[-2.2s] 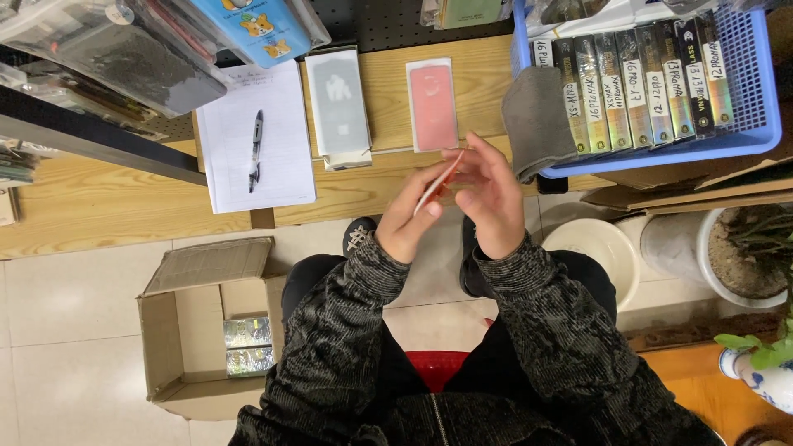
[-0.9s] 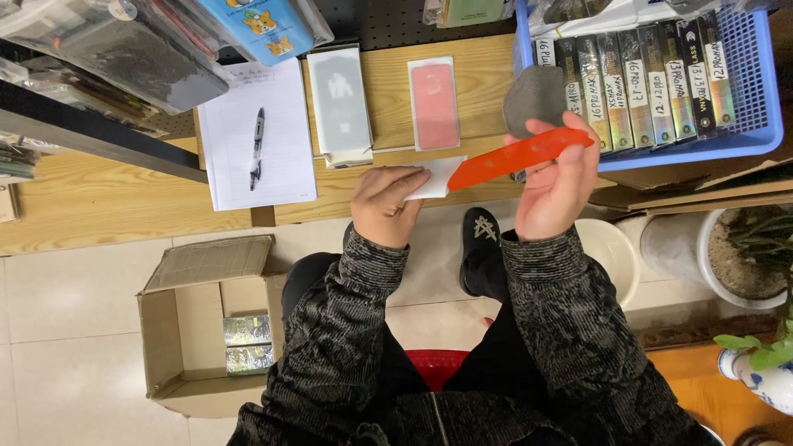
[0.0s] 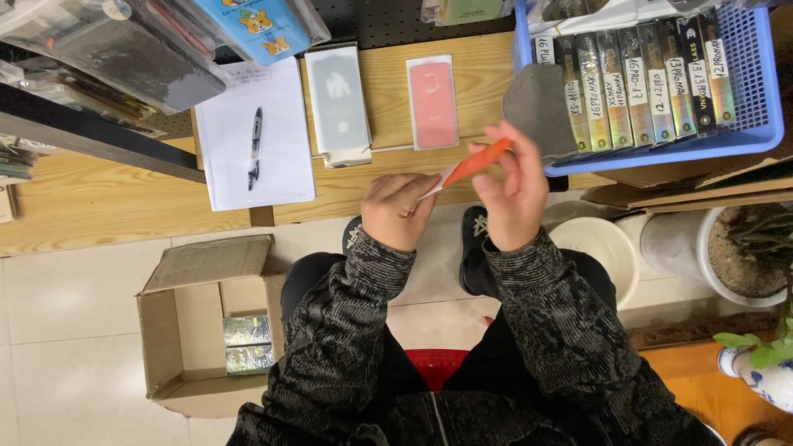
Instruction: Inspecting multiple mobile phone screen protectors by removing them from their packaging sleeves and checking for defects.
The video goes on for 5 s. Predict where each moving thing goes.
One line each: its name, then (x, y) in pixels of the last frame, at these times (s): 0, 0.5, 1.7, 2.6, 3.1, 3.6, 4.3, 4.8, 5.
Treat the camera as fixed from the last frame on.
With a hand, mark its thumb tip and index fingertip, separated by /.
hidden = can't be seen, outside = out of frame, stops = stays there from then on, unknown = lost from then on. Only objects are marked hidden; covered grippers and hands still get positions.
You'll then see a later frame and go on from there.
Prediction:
orange-backed screen protector: (466, 167) (430, 209) (437, 219) (426, 230) (376, 202) (410, 143) (334, 101) stops
white translucent sleeve: (435, 183) (430, 208) (437, 215) (426, 228) (375, 198) (410, 140) (334, 98) stops
left hand: (434, 184)/(440, 178) (440, 179)/(435, 181) (431, 178)/(423, 196) (413, 174)/(415, 199) (321, 150)/(345, 167) (416, 176)/(408, 155) (343, 136)/(328, 118) (350, 137)/(328, 121) (354, 133)/(331, 118)
right hand: (474, 174)/(500, 127) (439, 187)/(440, 163) (433, 186)/(422, 204) (447, 170)/(452, 200) (401, 232)/(415, 261) (437, 181)/(434, 207) (413, 207)/(412, 214) (410, 220)/(410, 219) (427, 171)/(431, 177)

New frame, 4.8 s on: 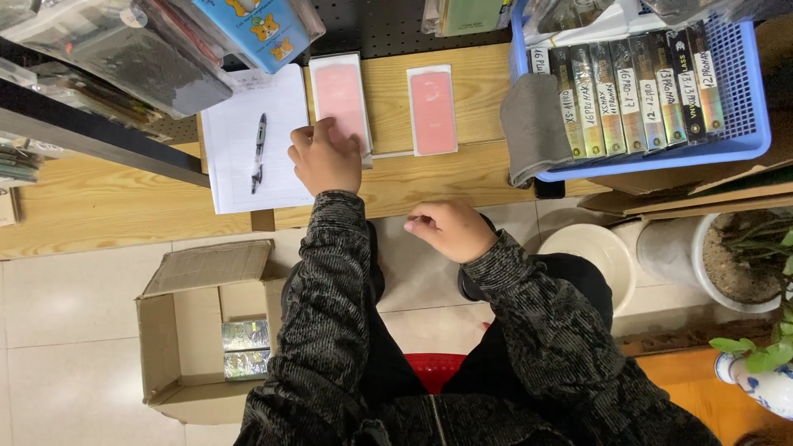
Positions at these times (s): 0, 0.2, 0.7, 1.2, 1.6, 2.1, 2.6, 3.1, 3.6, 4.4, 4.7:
orange-backed screen protector: (432, 113) (432, 113) (431, 112) (403, 156) (400, 172) (409, 166) (401, 159) (398, 142) (470, 212) (532, 159) (482, 191)
white translucent sleeve: (432, 110) (432, 110) (431, 110) (401, 153) (401, 169) (411, 180) (403, 174) (402, 176) (468, 246) (480, 260) (460, 263)
left hand: (352, 143)/(332, 128) (357, 138)/(335, 124) (415, 163)/(410, 154) (364, 122)/(385, 112) (367, 136)/(426, 131) (379, 151)/(444, 159) (357, 144)/(438, 152) (359, 145)/(439, 153) (421, 192)/(503, 221) (456, 224)/(521, 260) (430, 193)/(505, 212)
right hand: (410, 223)/(410, 223) (427, 176)/(431, 182) (441, 142)/(440, 150) (429, 194)/(430, 202) (405, 215)/(409, 220) (414, 208)/(415, 211) (408, 222)/(409, 217) (412, 219)/(419, 225) (509, 155)/(438, 132) (600, 116)/(541, 85) (541, 132)/(479, 117)

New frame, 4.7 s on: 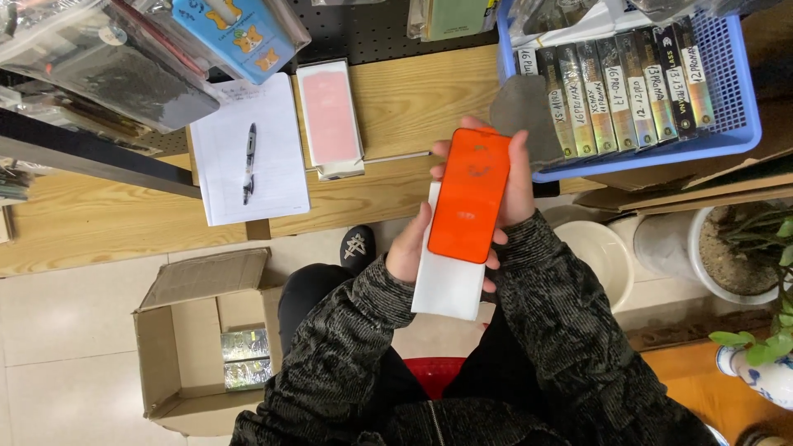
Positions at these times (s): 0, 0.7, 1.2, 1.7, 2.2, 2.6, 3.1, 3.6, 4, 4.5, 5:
orange-backed screen protector: (470, 196) (427, 225) (413, 215) (373, 198) (365, 192) (374, 196) (414, 219) (373, 193) (414, 216) (413, 214) (389, 199)
white translucent sleeve: (449, 270) (405, 283) (385, 251) (364, 261) (358, 258) (363, 263) (383, 252) (360, 262) (383, 259) (382, 254) (376, 263)
left hand: (419, 199)/(496, 216) (390, 192)/(456, 189) (376, 175)/(434, 166) (327, 158)/(387, 135) (317, 157)/(374, 127) (330, 159)/(375, 133) (388, 178)/(440, 179) (329, 161)/(380, 130) (377, 173)/(433, 168) (379, 174)/(435, 175) (351, 172)/(403, 154)
right hand: (529, 134)/(466, 121) (478, 173)/(444, 136) (435, 220)/(415, 161) (391, 278)/(364, 231) (394, 293)/(364, 242) (390, 290)/(358, 246) (439, 215)/(427, 149) (385, 301)/(350, 255) (422, 236)/(396, 192) (426, 234)/(411, 169) (392, 278)/(365, 230)

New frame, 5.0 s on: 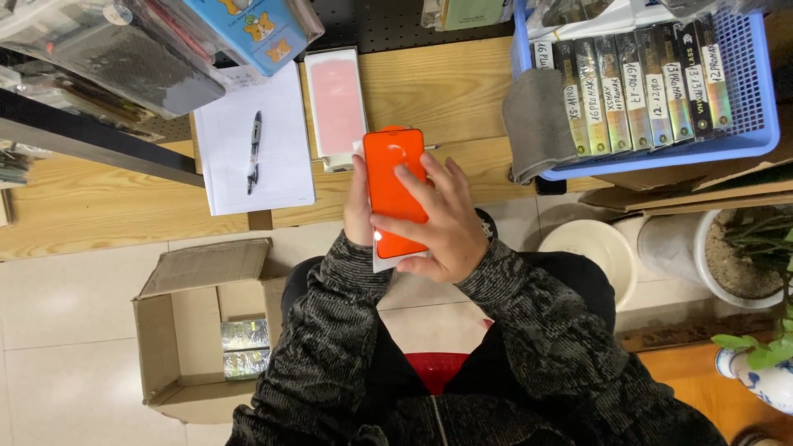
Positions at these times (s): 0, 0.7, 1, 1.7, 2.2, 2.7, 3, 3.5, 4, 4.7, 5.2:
orange-backed screen protector: (398, 193) (436, 219) (426, 211) (416, 203) (377, 180) (354, 170) (365, 172) (355, 171) (372, 176) (427, 204) (440, 201)
white translucent sleeve: (383, 259) (403, 253) (393, 253) (393, 259) (383, 245) (373, 231) (375, 230) (376, 226) (375, 231) (408, 215) (427, 190)
left hand: (360, 164)/(414, 147) (409, 169)/(470, 170) (398, 179)/(450, 176) (380, 162)/(432, 158) (333, 151)/(390, 133) (304, 151)/(340, 117) (309, 152)/(336, 112) (298, 154)/(330, 114) (316, 151)/(354, 119) (410, 183)/(425, 133) (467, 216)/(423, 131)
right hand: (399, 274)/(372, 225) (439, 221)/(426, 158) (449, 209)/(440, 145) (455, 203)/(447, 137) (426, 241)/(407, 182) (425, 276)/(399, 220) (407, 285)/(376, 233) (435, 256)/(410, 196) (417, 293)/(383, 237) (448, 243)/(414, 195) (442, 193)/(453, 134)

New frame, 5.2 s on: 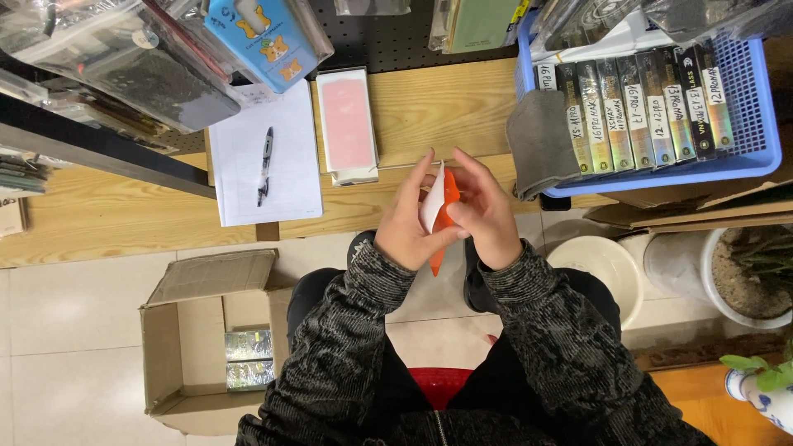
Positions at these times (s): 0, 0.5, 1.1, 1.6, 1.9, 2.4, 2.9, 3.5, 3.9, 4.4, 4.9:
orange-backed screen protector: (445, 217) (468, 220) (465, 223) (463, 223) (461, 221) (459, 222) (457, 221) (455, 193) (412, 194) (415, 202) (415, 202)
white translucent sleeve: (432, 206) (403, 196) (406, 195) (407, 195) (408, 195) (408, 196) (410, 196) (437, 202) (404, 256) (408, 263) (408, 265)
left hand: (471, 231)/(429, 149) (423, 191)/(398, 146) (420, 192)/(405, 151) (420, 189)/(407, 152) (419, 188)/(407, 153) (420, 183)/(410, 154) (418, 181)/(409, 151) (470, 223)/(439, 157) (396, 191)/(431, 161) (384, 197)/(430, 173) (384, 198)/(426, 174)
right hand: (447, 209)/(458, 152) (511, 173)/(458, 148) (511, 174)/(443, 156) (511, 181)/(447, 164) (506, 177)/(445, 161) (500, 180)/(442, 162) (497, 185)/(441, 163) (471, 186)/(473, 145) (479, 183)/(458, 151) (457, 199)/(437, 204) (457, 200)/(439, 209)

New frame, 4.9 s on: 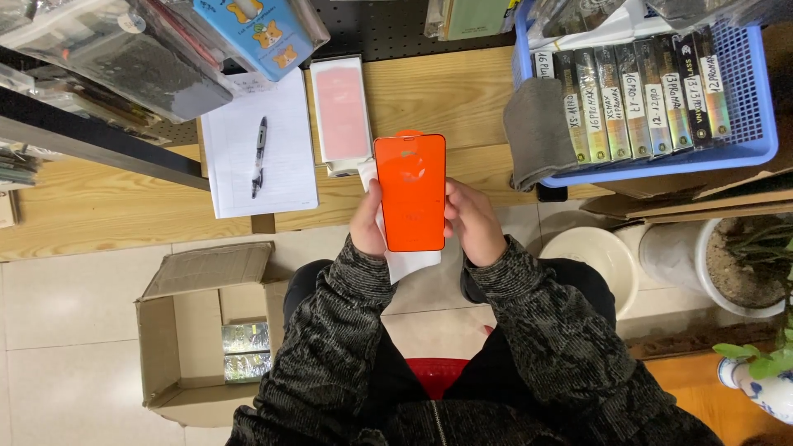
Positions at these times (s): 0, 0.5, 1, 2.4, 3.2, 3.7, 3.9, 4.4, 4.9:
orange-backed screen protector: (411, 192) (412, 188) (447, 217) (500, 188) (444, 222) (437, 234) (425, 220) (398, 212) (431, 213)
white translucent sleeve: (405, 255) (405, 255) (415, 249) (454, 273) (442, 233) (437, 230) (425, 216) (396, 209) (431, 209)
left hand: (380, 188)/(423, 163) (387, 180)/(431, 160) (416, 191)/(476, 200) (483, 250)/(473, 257) (456, 202)/(454, 200) (449, 198)/(443, 196) (434, 176)/(429, 171) (350, 147)/(381, 148) (430, 174)/(424, 181)
right hand: (454, 190)/(436, 199) (455, 185)/(435, 188) (505, 191)/(457, 139) (564, 141)/(504, 114) (476, 167)/(454, 159) (459, 181)/(443, 182) (437, 195)/(431, 179) (397, 254)/(402, 268) (422, 190)/(422, 222)

